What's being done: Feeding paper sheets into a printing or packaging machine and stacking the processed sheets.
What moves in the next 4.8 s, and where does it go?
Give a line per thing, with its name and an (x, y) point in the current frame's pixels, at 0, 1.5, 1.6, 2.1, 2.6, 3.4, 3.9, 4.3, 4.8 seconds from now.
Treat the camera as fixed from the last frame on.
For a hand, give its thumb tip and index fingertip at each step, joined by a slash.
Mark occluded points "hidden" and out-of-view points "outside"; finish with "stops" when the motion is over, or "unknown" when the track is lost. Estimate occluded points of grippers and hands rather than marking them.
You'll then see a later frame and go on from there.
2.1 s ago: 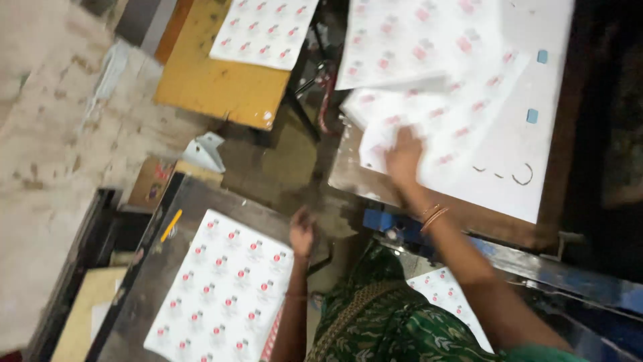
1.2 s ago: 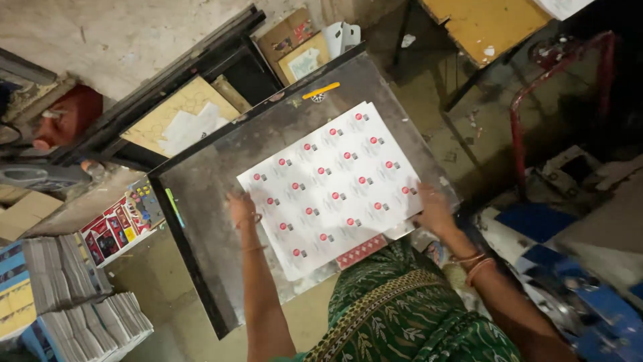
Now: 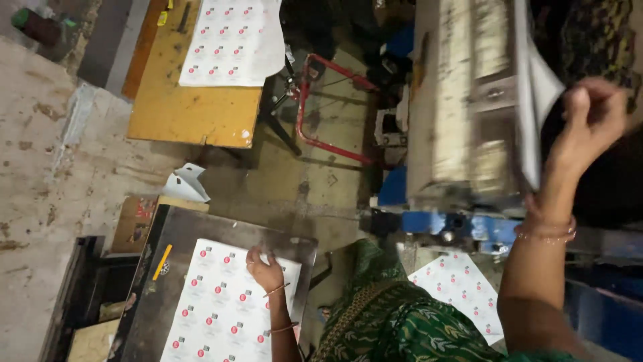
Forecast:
white sheet with red logos: (543, 90) (259, 309) (256, 310) (238, 315) (238, 315) hidden hidden hidden hidden
white sheet with red logos: hidden hidden hidden hidden (508, 57) (236, 317) (253, 326) (257, 319) (264, 296)
left hand: (272, 252)/(260, 245) outside outside/(185, 359) (241, 289)/(228, 284) (266, 265)/(256, 259) outside outside (200, 356)/(196, 360) (289, 250)/(280, 242)
right hand: (568, 93)/(573, 95) (325, 266)/(311, 243) (323, 265)/(312, 244) (402, 331)/(336, 278) (522, 94)/(572, 79) (305, 279)/(298, 268) (338, 251)/(317, 235) (342, 256)/(327, 238) (474, 135)/(471, 143)

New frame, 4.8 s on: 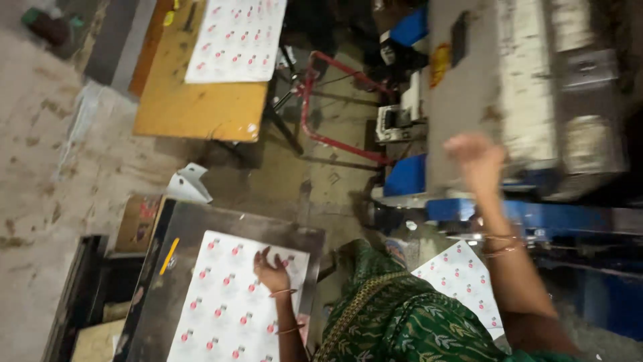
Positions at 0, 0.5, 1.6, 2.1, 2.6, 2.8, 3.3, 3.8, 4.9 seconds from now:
white sheet with red logos: hidden (415, 111) (245, 325) (228, 313) (228, 313) (228, 313) (228, 313) hidden hidden
white sheet with red logos: hidden (396, 48) hidden hidden (561, 46) (485, 43) (288, 196) (226, 347) (220, 315)
left hand: (276, 256)/(267, 248) (310, 232)/(301, 222) outside (213, 314)/(200, 316) (270, 250)/(261, 242) (290, 242)/(283, 235) (258, 253)/(259, 258) outside (274, 248)/(262, 242)
right hand: (454, 142)/(452, 150) (373, 154)/(391, 138) (320, 271)/(302, 247) (329, 257)/(320, 243) (564, 78)/(570, 84) (488, 89)/(528, 72) (303, 257)/(294, 243) (310, 293)/(296, 271) (432, 155)/(429, 160)

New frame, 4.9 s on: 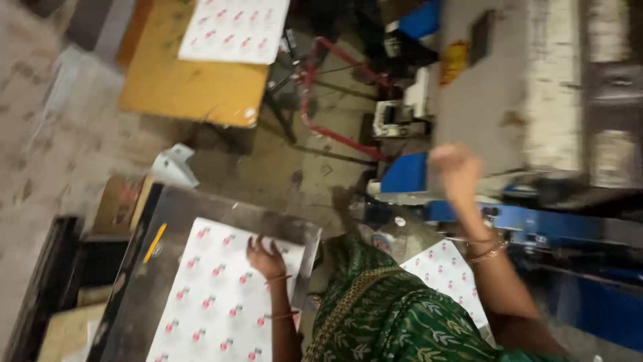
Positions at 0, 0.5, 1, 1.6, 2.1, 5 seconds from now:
white sheet with red logos: hidden (450, 84) (257, 289) (235, 341) (246, 318) hidden
left hand: (273, 240)/(261, 233) (314, 213)/(306, 203) (221, 317)/(216, 321) outside (191, 345)/(172, 349) (299, 243)/(290, 242)
right hand: (445, 156)/(440, 161) (399, 129)/(415, 113) (303, 282)/(294, 273) (339, 280)/(308, 249) (318, 282)/(305, 255) (546, 135)/(541, 131)

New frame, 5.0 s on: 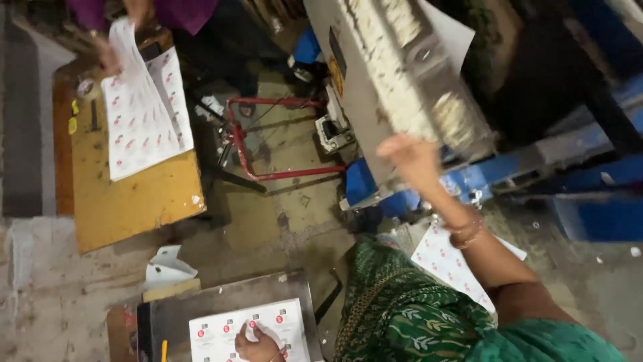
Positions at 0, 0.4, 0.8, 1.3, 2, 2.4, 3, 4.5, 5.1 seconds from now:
white sheet with red logos: (450, 35) (324, 90) (247, 266) outside outside outside outside hidden hidden
white sheet with red logos: hidden (236, 72) (236, 72) hidden hidden hidden (271, 145) outside (176, 354)
left hand: (251, 324)/(243, 327) (265, 298)/(255, 293) (245, 339)/(244, 342) outside outside (250, 304)/(235, 303) (275, 248)/(266, 243) outside (255, 280)/(242, 279)
right hand: (390, 154)/(384, 153) (310, 147)/(325, 123) (282, 312)/(271, 300) (304, 314)/(276, 303) (315, 275)/(296, 259) (346, 174)/(342, 173) (286, 209)/(288, 193) (316, 267)/(299, 253) (419, 44)/(417, 49)

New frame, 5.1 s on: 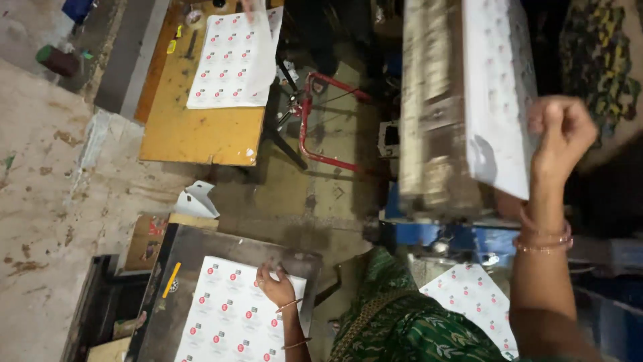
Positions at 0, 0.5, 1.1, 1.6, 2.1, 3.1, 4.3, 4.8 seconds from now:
white sheet with red logos: (504, 85) (340, 193) (244, 352) (260, 335) (231, 347) (231, 347) hidden hidden
white sheet with red logos: hidden (395, 87) hidden hidden hidden (357, 191) (280, 308) (278, 288)
left hand: (279, 267)/(269, 261) (300, 234)/(300, 230) outside outside (255, 299)/(243, 295) (317, 267)/(296, 253) (227, 322)/(224, 329) (273, 284)/(266, 280)
right hand: (536, 107)/(530, 111) (303, 254)/(302, 232) (312, 315)/(293, 297) (327, 284)/(310, 259) outside/(281, 323) (315, 252)/(314, 240) (342, 266)/(333, 259) (429, 208)/(433, 189)

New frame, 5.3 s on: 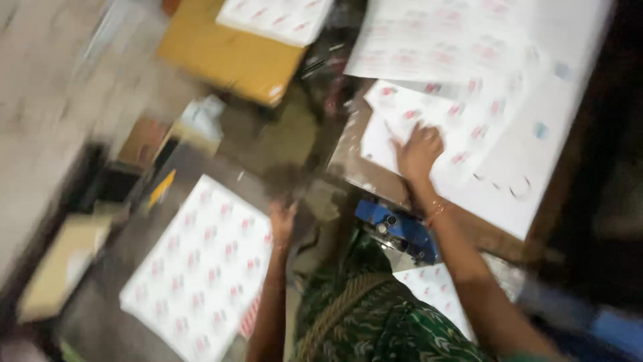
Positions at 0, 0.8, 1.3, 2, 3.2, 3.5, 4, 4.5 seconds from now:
white sheet with red logos: (452, 119) (189, 267) (205, 253) (180, 259) hidden hidden hidden hidden
white sheet with red logos: (437, 40) (437, 40) (437, 40) (437, 40) (169, 286) (177, 285) (189, 273) (169, 254)
left hand: (295, 206)/(285, 198) (160, 291)/(152, 292) (150, 258)/(153, 257) (250, 218)/(242, 208) (151, 323)/(147, 321) (123, 306)/(97, 311) (133, 279)/(121, 275) (243, 221)/(235, 210)
right hand: (396, 145)/(423, 129) (276, 255)/(271, 233) (297, 246)/(295, 214) (428, 190)/(438, 178) (249, 278)/(239, 261) (276, 260)/(261, 218) (283, 249)/(283, 225) (429, 191)/(444, 173)

